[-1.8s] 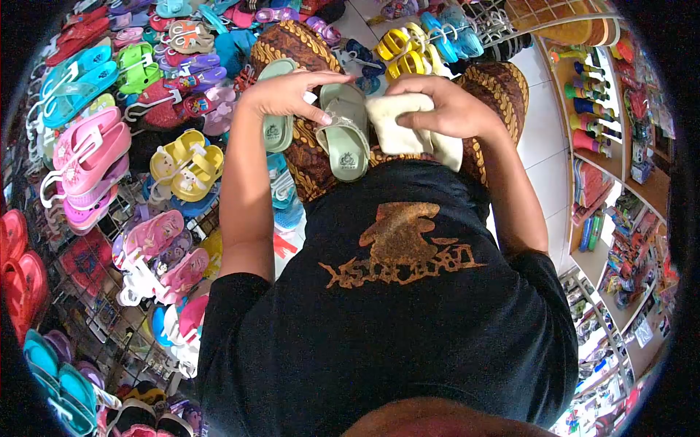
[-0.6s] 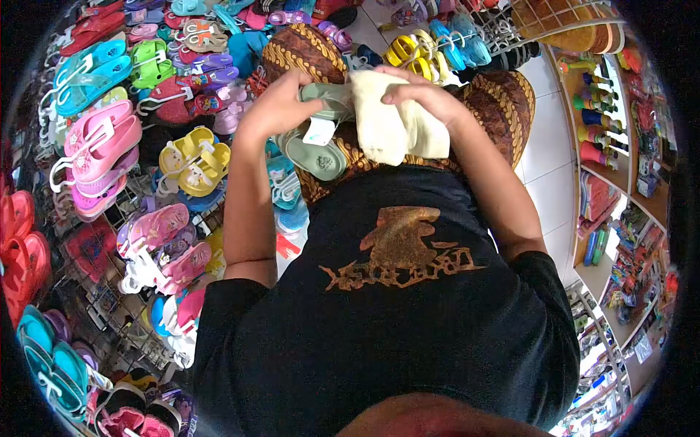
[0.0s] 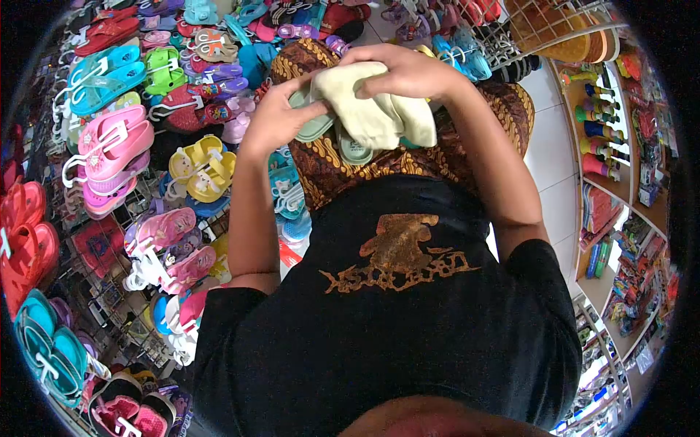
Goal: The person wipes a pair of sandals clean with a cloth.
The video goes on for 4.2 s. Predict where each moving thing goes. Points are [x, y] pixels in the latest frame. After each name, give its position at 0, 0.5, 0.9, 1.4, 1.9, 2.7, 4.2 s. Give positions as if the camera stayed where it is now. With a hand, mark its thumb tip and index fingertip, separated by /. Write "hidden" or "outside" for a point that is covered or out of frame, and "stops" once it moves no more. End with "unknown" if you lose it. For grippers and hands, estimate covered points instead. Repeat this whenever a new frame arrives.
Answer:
pale green sandal: [313, 113] [332, 96] [330, 92] [331, 98] [325, 110] [325, 106] [360, 109]
pale yellow cloth: [372, 107] [410, 119] [406, 118] [399, 117] [406, 93] [420, 90] [380, 101]
left hand: [331, 106]/[327, 80] [332, 103]/[333, 91] [324, 105]/[320, 85] [322, 112]/[316, 90] [317, 119]/[308, 93] [321, 117]/[312, 92] [359, 115]/[356, 101]
right hand: [361, 96]/[340, 75] [356, 134]/[350, 112] [351, 137]/[346, 120] [354, 148]/[339, 133] [366, 110]/[352, 99] [402, 80]/[390, 69] [370, 118]/[362, 98]

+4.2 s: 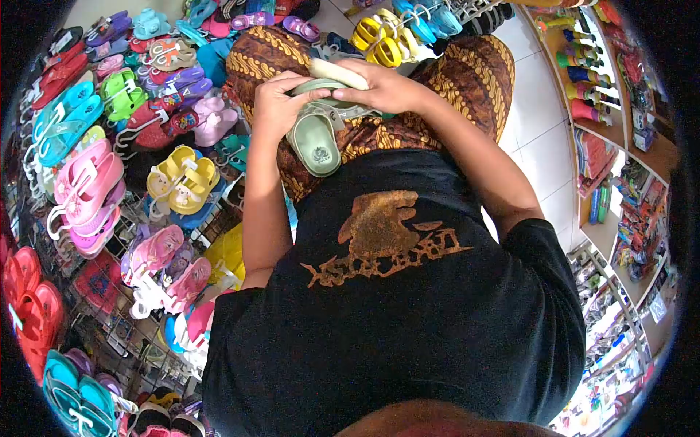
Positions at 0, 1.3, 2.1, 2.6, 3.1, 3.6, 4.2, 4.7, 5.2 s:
pale green sandal: [323, 88] [273, 70] [256, 80] [284, 78] [284, 76] [280, 82] [278, 84] [293, 97] [296, 99]
pale green sandal: [315, 140] [315, 140] [313, 124] [299, 152] [291, 155] [311, 56] stops
pale yellow cloth: [341, 75] [404, 105] [357, 89] [340, 122] [336, 139] [355, 96] [322, 72] [382, 89] [367, 93]
left hand: [323, 94]/[317, 80] [242, 86]/[240, 87] [224, 99]/[218, 96] [249, 89]/[249, 79] [253, 88]/[253, 79] [260, 117]/[254, 95] [268, 126]/[263, 104] [293, 144]/[292, 122] [300, 142]/[297, 131]
right hand: [333, 96]/[322, 76] [400, 99]/[393, 86] [340, 102]/[319, 98] [338, 137]/[320, 132] [309, 144]/[293, 133] [343, 66]/[342, 69] [314, 74]/[297, 51] [316, 115]/[321, 110] [327, 137]/[316, 127]

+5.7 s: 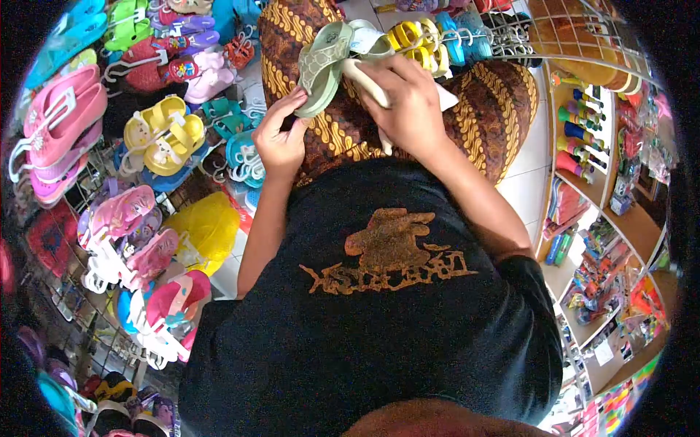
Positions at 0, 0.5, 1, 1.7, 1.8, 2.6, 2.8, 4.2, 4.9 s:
pale green sandal: [322, 69] [300, 54] [291, 54] [262, 42] [264, 41] [279, 26] [278, 26] [343, 71] [346, 71]
pale green sandal: [370, 42] [370, 42] [351, 43] [318, 65] [320, 64] [322, 64] [320, 66] [375, 142] [375, 142]
pale yellow cloth: [377, 90] [390, 106] [390, 109] [374, 111] [384, 98] [404, 44] [372, 34] [428, 73] [397, 61]
left hand: [306, 114]/[303, 96] [264, 97]/[258, 92] [321, 104]/[295, 87] [327, 83]/[274, 39] [325, 84]/[279, 35] [313, 83]/[275, 46] [309, 77]/[283, 50] [341, 91]/[321, 56] [346, 97]/[329, 52]
right hand: [365, 94]/[355, 67] [376, 85]/[375, 70] [369, 88]/[362, 78] [359, 86]/[341, 76] [367, 68]/[349, 62] [407, 5]/outside [356, 40]/[345, 10] [388, 85]/[368, 65] [388, 76]/[371, 56]

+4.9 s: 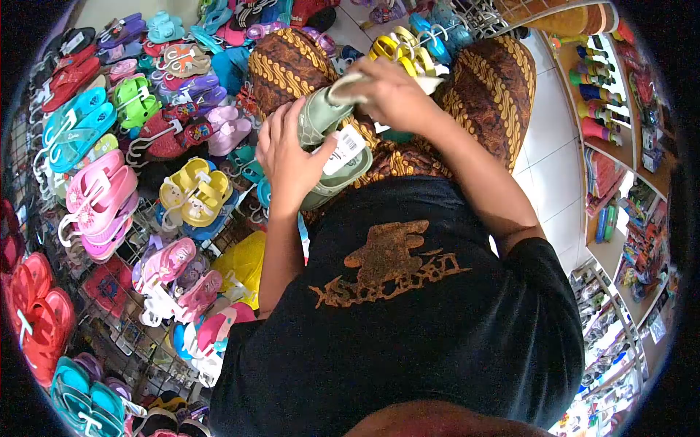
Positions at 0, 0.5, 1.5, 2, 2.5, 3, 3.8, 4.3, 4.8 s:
pale green sandal: [323, 113] [301, 101] [319, 132] [327, 135] [304, 108] [312, 106] [300, 96] [320, 105] [319, 108]
pale green sandal: [339, 175] [339, 175] [339, 175] [339, 175] [339, 175] [339, 175] [339, 175] [325, 188] [321, 182]
pale yellow cloth: [366, 87] [349, 75] [393, 124] [382, 122] [387, 121] [369, 97] [357, 113] [393, 156] [382, 136]
left hand: [330, 135]/[302, 100] [310, 117]/[284, 93] [319, 158]/[305, 113] [320, 162]/[319, 113] [320, 136]/[293, 102] [322, 127]/[293, 97] [313, 114]/[282, 90] [340, 176]/[322, 103] [315, 156]/[308, 114]
right hand: [364, 104]/[340, 92] [348, 95]/[329, 62] [374, 121]/[355, 110] [352, 110]/[345, 105] [366, 107]/[354, 92] [353, 99]/[347, 72] [346, 123]/[332, 105] [401, 171]/[376, 164] [367, 131]/[345, 116]

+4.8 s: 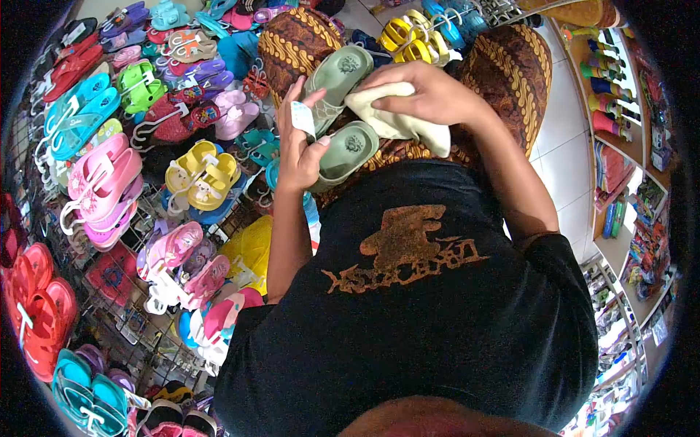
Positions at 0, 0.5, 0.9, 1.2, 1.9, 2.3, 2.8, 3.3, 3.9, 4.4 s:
pale green sandal: [334, 85] [340, 78] [342, 76] [333, 74] [303, 79] [274, 83] [273, 77] [271, 76] [287, 122] [280, 119]
pale green sandal: [340, 156] [353, 152] [360, 157] [359, 149] [344, 107] [315, 102] [316, 91] [316, 89] [328, 82] [331, 82]
pale yellow cloth: [399, 115] [414, 93] [435, 90] [444, 137] [426, 100] [381, 90] [399, 102] [404, 72] [402, 104] [399, 99]
left hand: [329, 134]/[322, 92] [348, 114]/[330, 82] [359, 107]/[334, 79] [354, 105]/[323, 79] [320, 105]/[305, 95] [317, 102]/[311, 83] [318, 90]/[309, 83] [316, 86]/[310, 79] [294, 96]/[297, 75] [325, 77]/[321, 31]
right hand: [383, 110]/[361, 94] [396, 118]/[377, 105] [398, 123]/[373, 112] [450, 158]/[418, 150] [400, 84]/[366, 69] [357, 75]/[334, 60] [354, 129]/[337, 117] [352, 92]/[338, 83] [381, 87]/[353, 77] [375, 81]/[353, 74]

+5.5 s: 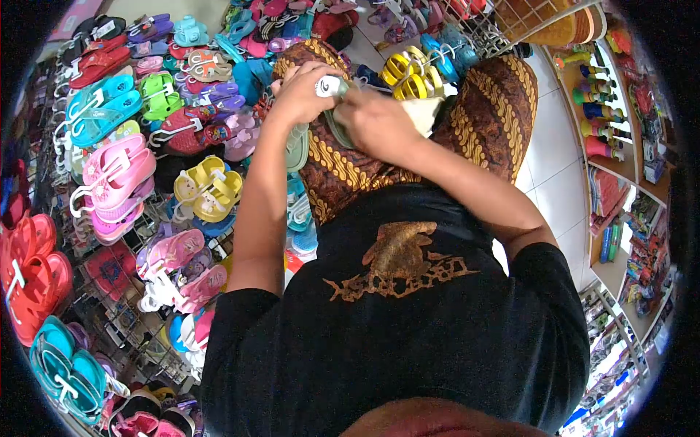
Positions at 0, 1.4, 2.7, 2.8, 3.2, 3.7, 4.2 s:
pale green sandal: [296, 144] [289, 124] [301, 125] [299, 126] [313, 133] [318, 131] [327, 135]
pale green sandal: [340, 114] [342, 91] [344, 85] stops
pale yellow cloth: [413, 114] [393, 127] [355, 147] [371, 147] [395, 125] [406, 107] [401, 104]
left hand: [337, 104]/[338, 76] [275, 101]/[271, 87] [305, 119]/[295, 111] [298, 122]/[289, 116] [315, 142]/[295, 142] [316, 124]/[308, 100] [324, 123]/[318, 101]
right hand: [356, 123]/[350, 117] [378, 97]/[366, 94] [355, 159]/[333, 151] [359, 152]/[343, 140] [377, 101]/[372, 94] [348, 134]/[334, 119] [368, 146]/[345, 138]

